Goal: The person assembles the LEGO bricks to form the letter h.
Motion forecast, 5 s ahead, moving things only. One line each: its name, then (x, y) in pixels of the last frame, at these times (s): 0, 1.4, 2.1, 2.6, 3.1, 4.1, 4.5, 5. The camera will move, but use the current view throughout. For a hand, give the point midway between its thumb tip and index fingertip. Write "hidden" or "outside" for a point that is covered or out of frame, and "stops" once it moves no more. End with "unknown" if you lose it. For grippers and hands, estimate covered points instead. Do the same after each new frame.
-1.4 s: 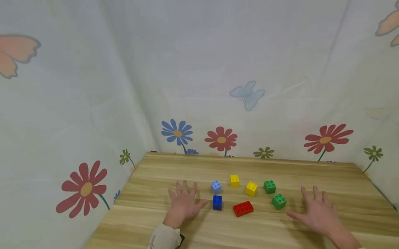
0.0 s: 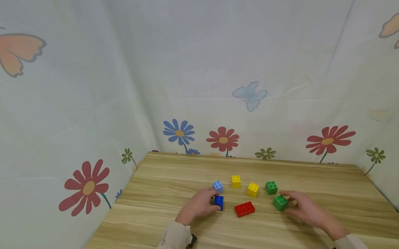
dark blue square brick: (219, 203) (217, 203) (213, 205) (209, 204) (207, 204) (211, 208) stops
green square brick: (281, 203) (275, 201) (247, 204) (229, 206) (217, 202) (210, 198) stops
left hand: (216, 199) (214, 201) (209, 204) stops
right hand: (275, 199) (267, 200) (239, 202) (223, 201) (211, 198) (204, 195) stops

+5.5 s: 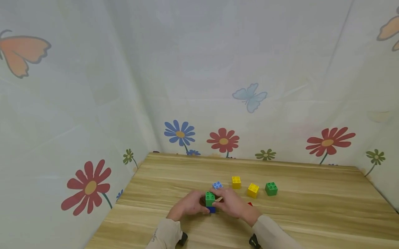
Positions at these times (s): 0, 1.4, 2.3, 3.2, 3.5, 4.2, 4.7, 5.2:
dark blue square brick: (212, 210) (211, 209) (209, 208) (198, 194) (195, 191) (192, 186) stops
green square brick: (210, 199) (210, 199) (207, 198) (195, 185) (193, 182) (190, 178) stops
left hand: (207, 205) (207, 204) (205, 201) (192, 189) (190, 186) (187, 183) (190, 191) (204, 191)
right hand: (206, 195) (205, 197) (216, 196) (251, 191) (259, 189) (265, 189) (268, 186) (269, 187)

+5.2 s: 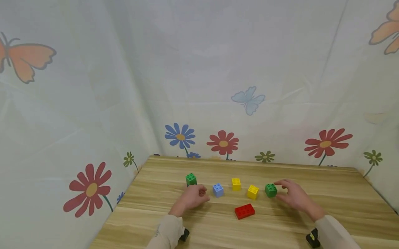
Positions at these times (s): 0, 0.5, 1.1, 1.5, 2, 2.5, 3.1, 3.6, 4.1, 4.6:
green square brick: (271, 190) (271, 190) (271, 189) (270, 190) (270, 189) (268, 180) (252, 175) (237, 179) (228, 183) (223, 184)
left hand: (204, 192) (210, 189) (214, 189) (214, 189) (214, 190) stops
right hand: (269, 188) (266, 187) (262, 187) (262, 188) (263, 188) (261, 177) (246, 174) (231, 179) (223, 182) (218, 182)

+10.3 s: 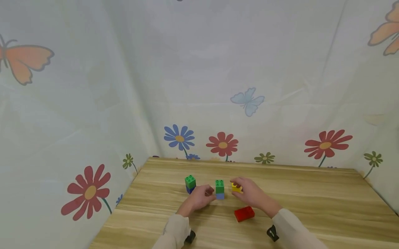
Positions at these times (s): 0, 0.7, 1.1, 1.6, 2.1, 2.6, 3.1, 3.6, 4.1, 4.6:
dark blue square brick: (190, 190) (190, 190) (190, 190) (190, 190) (193, 189) (193, 189) (193, 190) (194, 192) (196, 197) (201, 201)
green square brick: (190, 182) (190, 182) (190, 182) (190, 182) (191, 182) (190, 182) (190, 182) (191, 183) (193, 187) (200, 192)
left hand: (211, 192) (197, 197) (187, 195) (184, 187) (187, 184) (188, 184) (188, 184) (189, 185) (191, 189) (197, 194)
right hand: (226, 187) (241, 197) (242, 204) (240, 210) (237, 211) (235, 212) (235, 213) (235, 213) (236, 211) (236, 210)

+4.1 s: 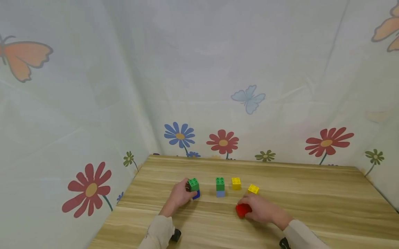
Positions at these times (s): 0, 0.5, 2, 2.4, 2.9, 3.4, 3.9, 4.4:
dark blue square brick: (196, 194) (202, 199) (220, 209) (222, 212) (224, 214) (226, 214) stops
green square brick: (194, 185) (200, 189) (218, 199) (221, 200) (223, 202) (224, 204) (225, 207) (226, 209)
red flat rectangular brick: (243, 210) (244, 207) (242, 200) (241, 198) (237, 198) (233, 198) (231, 199) (230, 200)
left hand: (192, 187) (198, 192) (216, 201) (219, 202) (221, 205) (222, 206) stops
right hand: (236, 209) (236, 207) (233, 199) (232, 198) (228, 198) (223, 197) (222, 198) (221, 199)

